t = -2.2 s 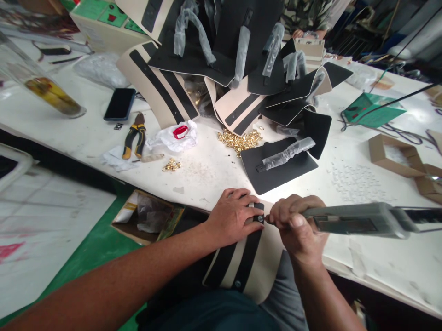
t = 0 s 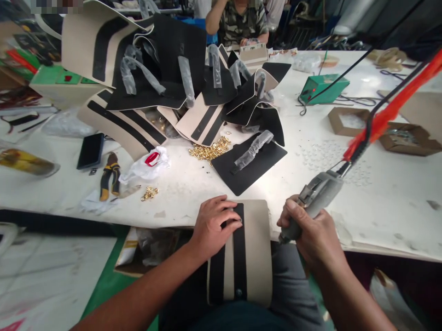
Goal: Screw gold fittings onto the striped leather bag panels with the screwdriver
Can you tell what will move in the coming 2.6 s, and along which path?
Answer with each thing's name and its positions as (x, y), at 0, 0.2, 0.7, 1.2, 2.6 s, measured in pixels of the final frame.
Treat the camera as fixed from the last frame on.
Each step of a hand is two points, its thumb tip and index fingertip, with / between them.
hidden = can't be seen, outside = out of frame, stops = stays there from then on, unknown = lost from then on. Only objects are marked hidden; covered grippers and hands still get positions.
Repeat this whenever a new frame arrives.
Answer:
striped beige and black leather panel: (240, 252) (242, 251) (243, 259) (235, 276) outside
left hand: (238, 220)/(239, 219) (236, 219)/(237, 202) (237, 225)/(234, 204) (228, 244)/(219, 231) outside
right hand: (287, 202)/(286, 207) (290, 205)/(288, 210) (265, 240)/(280, 211) (259, 244)/(259, 248) outside

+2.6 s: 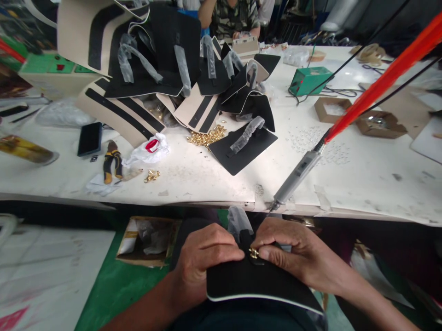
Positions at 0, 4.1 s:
striped beige and black leather panel: (243, 146) (232, 154)
left hand: (241, 266)/(249, 261) (185, 199)/(194, 199)
right hand: (257, 254)/(255, 261) (241, 145)/(238, 148)

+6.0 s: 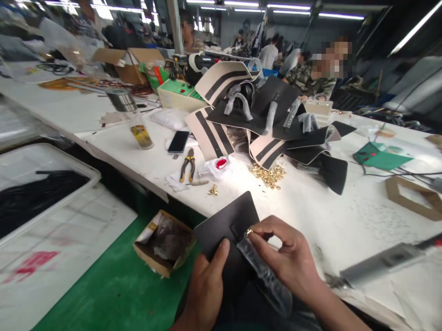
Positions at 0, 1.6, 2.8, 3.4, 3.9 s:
striped beige and black leather panel: (231, 248) outside (312, 282) (293, 274) (292, 273)
small gold fitting: (249, 233) outside hidden hidden hidden
right hand: (254, 229)/(253, 232) outside (316, 260)/(310, 265) (298, 236)/(296, 240) (301, 237)/(301, 229)

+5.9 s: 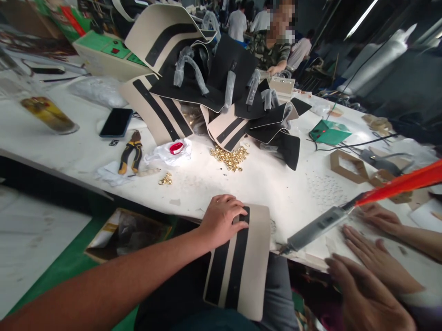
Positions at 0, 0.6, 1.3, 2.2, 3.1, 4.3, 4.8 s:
grey electric screwdriver: (316, 228) (316, 228) (316, 228) (316, 228) (314, 225) (297, 201) (295, 202)
right hand: (315, 263)/(311, 256) (248, 218)/(243, 221) (246, 217)/(247, 222) (248, 217)/(248, 223) (302, 218)/(304, 219) (262, 194)/(260, 204) (257, 198)/(259, 215)

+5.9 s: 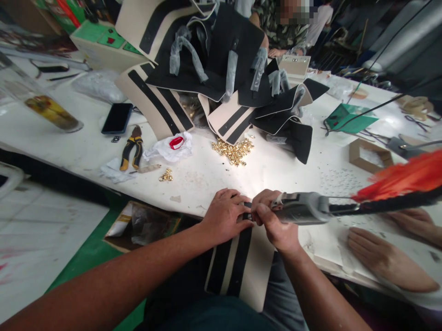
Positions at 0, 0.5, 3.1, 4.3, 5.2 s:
grey electric screwdriver: (298, 209) (348, 256) hidden (380, 275) (380, 275)
striped beige and black leather panel: (240, 257) (240, 259) (164, 266) (236, 281) (234, 305)
small gold fitting: hidden hidden hidden (252, 268) (240, 280)
left hand: (254, 223)/(253, 213) (253, 223)/(253, 213) (138, 268)/(159, 254) (233, 288)/(238, 268) unknown
right hand: (257, 201)/(261, 217) (322, 243)/(315, 247) (168, 181)/(168, 184) (254, 277)/(252, 280) outside/(244, 294)

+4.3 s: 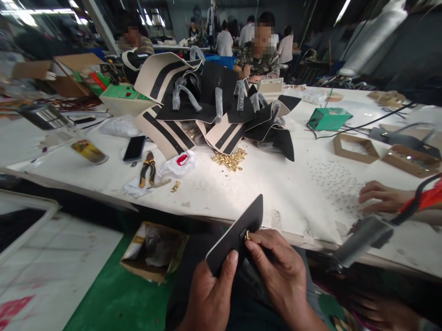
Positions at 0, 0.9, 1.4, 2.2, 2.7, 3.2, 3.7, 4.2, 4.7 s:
striped beige and black leather panel: (236, 248) (234, 257) (243, 286) (256, 256) (253, 244) (254, 249) (251, 243) (253, 229) (247, 240)
small gold fitting: (247, 235) (236, 241) (243, 272) hidden hidden hidden hidden hidden hidden
right hand: (249, 243)/(246, 242) (255, 284)/(238, 244) (271, 306)/(251, 278) (262, 242)/(253, 246) (257, 216)/(259, 225) (256, 215)/(259, 223) (260, 207)/(265, 213) (300, 178)/(305, 176) (298, 181)/(297, 185)

